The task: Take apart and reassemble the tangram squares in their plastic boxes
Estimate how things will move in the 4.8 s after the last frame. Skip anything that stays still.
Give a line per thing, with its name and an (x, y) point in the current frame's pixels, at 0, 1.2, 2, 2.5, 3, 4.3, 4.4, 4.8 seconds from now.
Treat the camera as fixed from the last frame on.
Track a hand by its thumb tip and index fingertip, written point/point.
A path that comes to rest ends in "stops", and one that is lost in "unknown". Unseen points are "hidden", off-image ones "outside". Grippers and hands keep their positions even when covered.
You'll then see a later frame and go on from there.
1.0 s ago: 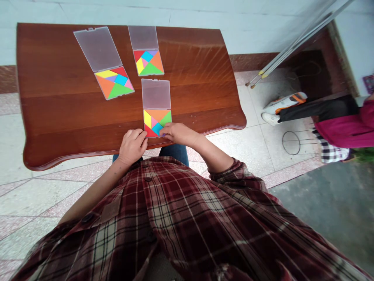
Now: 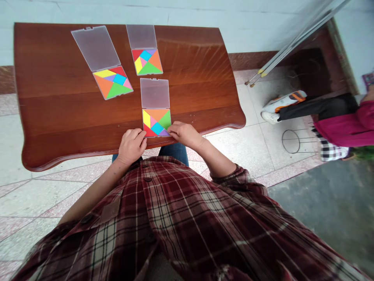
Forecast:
right hand: (171, 133)/(168, 136) (168, 134)/(166, 135) (165, 133)/(163, 132) (166, 133)/(163, 133) (159, 132)/(154, 130) (163, 131)/(158, 130) (163, 131)/(157, 130) (163, 127)/(161, 127)

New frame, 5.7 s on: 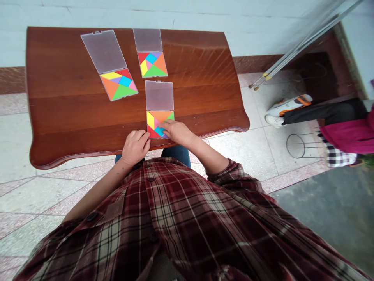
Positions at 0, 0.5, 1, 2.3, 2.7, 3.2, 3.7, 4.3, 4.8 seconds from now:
left hand: (149, 140)/(150, 135) (148, 140)/(150, 135) (147, 140)/(149, 135) (142, 159)/(143, 162) (131, 143)/(133, 141) (140, 109)/(135, 99) (144, 101)/(143, 96) (147, 98)/(147, 100) (149, 101)/(150, 103)
right hand: (164, 131)/(159, 128) (165, 131)/(160, 129) (173, 123)/(168, 121) (190, 114)/(186, 113) (182, 107)/(182, 104) (163, 104)/(163, 97) (166, 97)/(169, 101) (173, 92)/(175, 98) (174, 93)/(176, 99)

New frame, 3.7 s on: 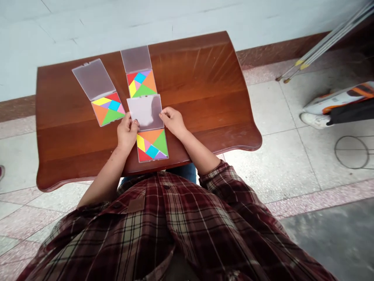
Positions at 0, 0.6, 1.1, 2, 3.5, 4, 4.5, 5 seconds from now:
blue square tangram piece: (153, 152) (153, 152) (153, 152) (153, 152) (154, 147) (187, 124) stops
left hand: (137, 123)/(137, 117) (140, 119)/(141, 120) (142, 122)/(144, 124) (143, 119)/(144, 119) (140, 120)/(142, 122) (142, 116)/(143, 117) stops
right hand: (160, 116)/(163, 120) (165, 111)/(169, 116) (166, 113)/(171, 117) (167, 110)/(172, 112) (156, 150)/(157, 143) (187, 124)/(188, 122) (157, 142)/(154, 136) (152, 144)/(153, 141)

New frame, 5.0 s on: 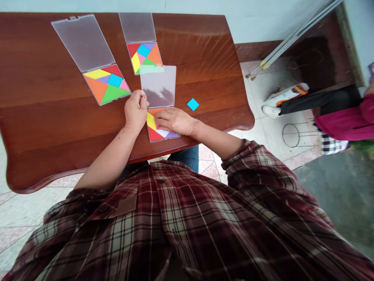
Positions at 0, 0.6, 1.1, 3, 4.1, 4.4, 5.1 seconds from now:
small pink triangle tangram piece: (157, 123) (177, 96) hidden (185, 97) stops
large green triangle tangram piece: (174, 116) (174, 116) (174, 116) (174, 116) (191, 103) (210, 97) (200, 95)
right hand: (156, 127)/(155, 124) (178, 97)/(172, 99) (177, 101)/(174, 101) (196, 91)/(194, 90) (198, 105)/(194, 106) (214, 99)/(212, 100) (186, 103)/(184, 98)

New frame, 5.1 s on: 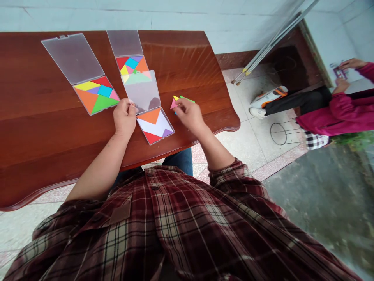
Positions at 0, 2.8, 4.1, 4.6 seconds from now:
red triangle tangram piece: (151, 139) (165, 123) (188, 119) (188, 119)
small purple triangle tangram piece: (167, 133) (167, 133) (167, 133) (160, 136)
right hand: (176, 110)/(173, 105) (166, 123)/(169, 126) (170, 137)/(163, 129) (165, 140)/(159, 133)

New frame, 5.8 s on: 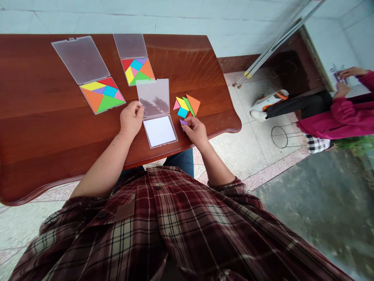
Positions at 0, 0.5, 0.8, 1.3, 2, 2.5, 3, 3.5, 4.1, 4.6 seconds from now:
large orange triangle tangram piece: (195, 104) (195, 104) (195, 104) (195, 104) (195, 104) (195, 104) (195, 104) (191, 102) (192, 105) (151, 124)
right hand: (181, 126)/(183, 124) (184, 123)/(185, 123) (183, 128)/(182, 128) (182, 130)/(179, 131) (182, 129)/(178, 130) (176, 135)/(173, 131) (156, 153)/(158, 139) (191, 102)/(195, 99) (190, 106)/(196, 102) (160, 122)/(156, 124)

